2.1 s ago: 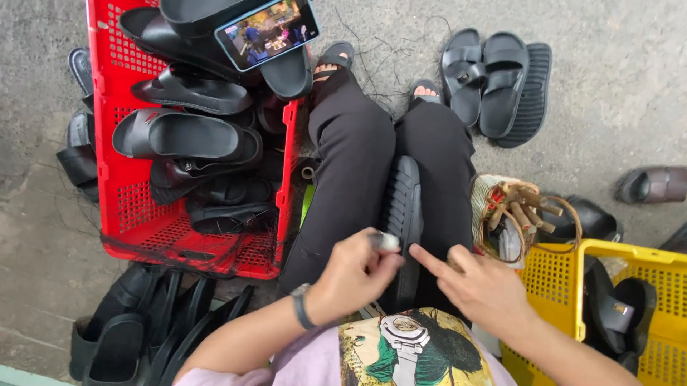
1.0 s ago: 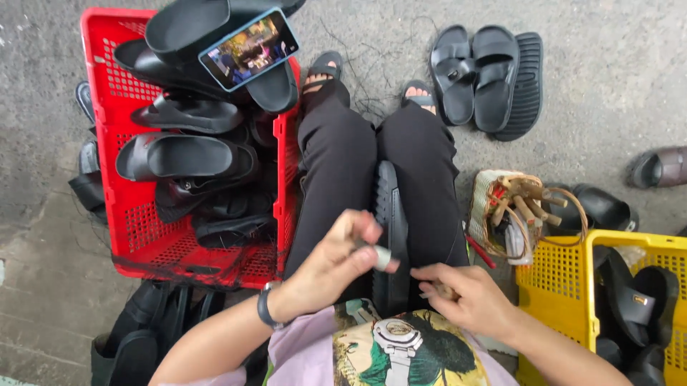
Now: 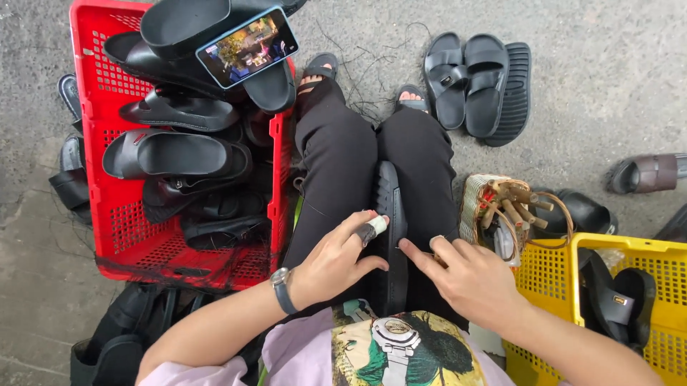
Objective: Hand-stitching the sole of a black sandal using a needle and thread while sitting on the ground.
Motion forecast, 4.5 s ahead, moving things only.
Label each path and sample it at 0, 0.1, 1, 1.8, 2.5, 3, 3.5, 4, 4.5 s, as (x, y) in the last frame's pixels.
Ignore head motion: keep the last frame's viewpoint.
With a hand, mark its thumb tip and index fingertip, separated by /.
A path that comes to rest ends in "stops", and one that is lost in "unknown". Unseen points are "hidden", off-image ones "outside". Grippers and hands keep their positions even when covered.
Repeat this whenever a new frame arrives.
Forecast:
wooden-handled stitching awl: (435, 255) hidden hidden (424, 252) (436, 243) (401, 238) (422, 242) (422, 247) (418, 246)
black stitching thread: hidden hidden hidden hidden (316, 187) (316, 200) (317, 217) (317, 235) hidden
left hand: (384, 264)/(381, 220) (387, 263)/(380, 224) (400, 265)/(400, 251) (385, 256)/(380, 263) (352, 214)/(360, 179) (389, 254)/(377, 225) (376, 256)/(375, 231) (397, 259)/(396, 260) (390, 258)/(368, 250)
right hand: (433, 262)/(404, 237) (423, 262)/(403, 240) (486, 279)/(457, 250) (426, 277)/(424, 234) (434, 253)/(408, 233) (412, 252)/(407, 236) (420, 257)/(406, 234) (441, 264)/(428, 249) (425, 273)/(421, 226)

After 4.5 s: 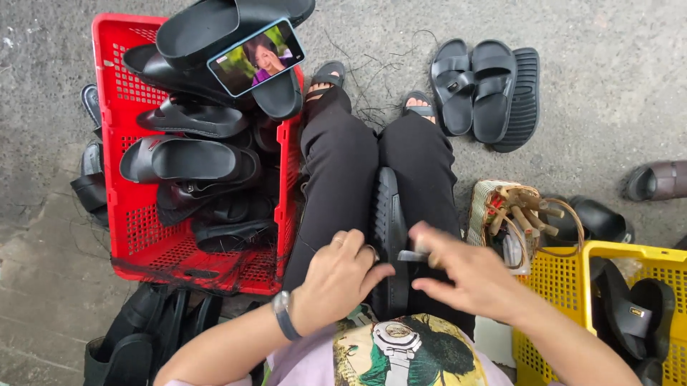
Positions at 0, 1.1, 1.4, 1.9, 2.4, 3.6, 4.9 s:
wooden-handled stitching awl: (416, 256) (423, 250) (449, 249) (503, 249) (577, 248) (440, 264) (425, 238)
black stitching thread: hidden hidden hidden (418, 243) (432, 257) (378, 198) hidden
left hand: (389, 269)/(367, 262) (383, 263)/(369, 232) (384, 273)/(368, 266) (396, 263)/(395, 244) (393, 272)/(383, 272) (364, 113)/(391, 133) (383, 255)/(378, 232)
right hand: (425, 283)/(419, 236) (427, 258)/(402, 236) (410, 258)/(410, 240) (466, 268)/(431, 242) (581, 250)/(545, 250) (420, 255)/(407, 256) (429, 252)/(402, 232)

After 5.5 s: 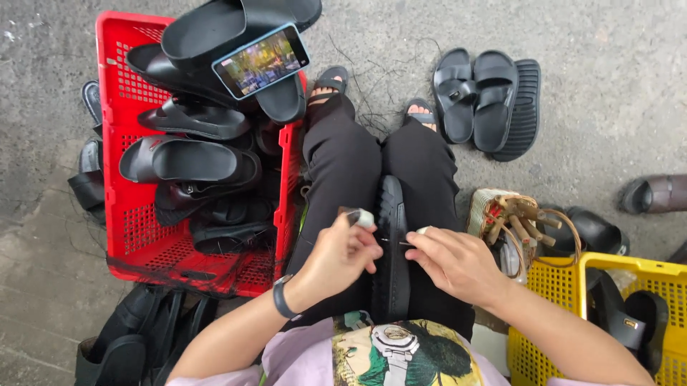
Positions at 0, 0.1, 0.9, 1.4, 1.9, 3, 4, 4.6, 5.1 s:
wooden-handled stitching awl: (411, 243) (418, 242) (438, 253) (451, 260) (444, 233) hidden (456, 261) (447, 231) (425, 231)
black stitching thread: hidden hidden (446, 216) hidden hidden hidden hidden (364, 204) hidden
left hand: (376, 249)/(374, 230) (379, 255)/(380, 231) (404, 269)/(383, 242) (388, 173)/(409, 173) (383, 227)/(375, 208) (395, 247)/(391, 233) (390, 236)/(394, 249) (317, 134)/(309, 132) (402, 242)/(368, 226)
right hand: (413, 249)/(404, 230) (419, 251)/(401, 230) (542, 239)/(540, 230) (434, 260)/(422, 255) (440, 239)/(410, 224) (459, 260)/(438, 237) (440, 264)/(430, 255) (439, 236)/(412, 220) (425, 236)/(403, 220)

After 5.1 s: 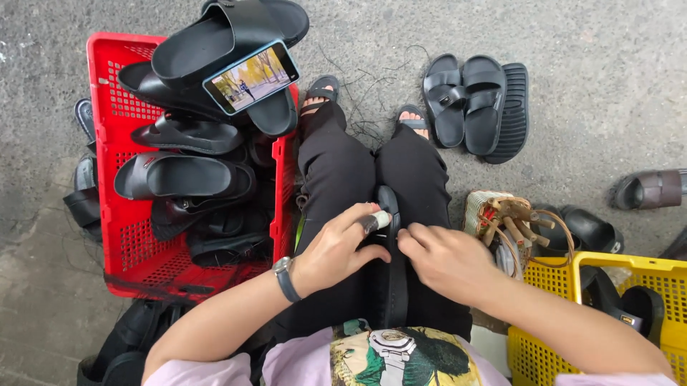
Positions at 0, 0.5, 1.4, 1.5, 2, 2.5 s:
wooden-handled stitching awl: (420, 245) (401, 245) (426, 262) (429, 265) (445, 276) (449, 275)
left hand: (397, 257)/(364, 241) (373, 257)/(377, 243) (392, 273)/(382, 277) (392, 272)/(380, 274) (393, 271)/(383, 267) (376, 223)/(395, 230)
right hand: (421, 250)/(399, 234) (416, 257)/(413, 240) (527, 258)/(527, 249) (548, 239)/(546, 224) (460, 271)/(446, 261) (431, 272)/(418, 259)

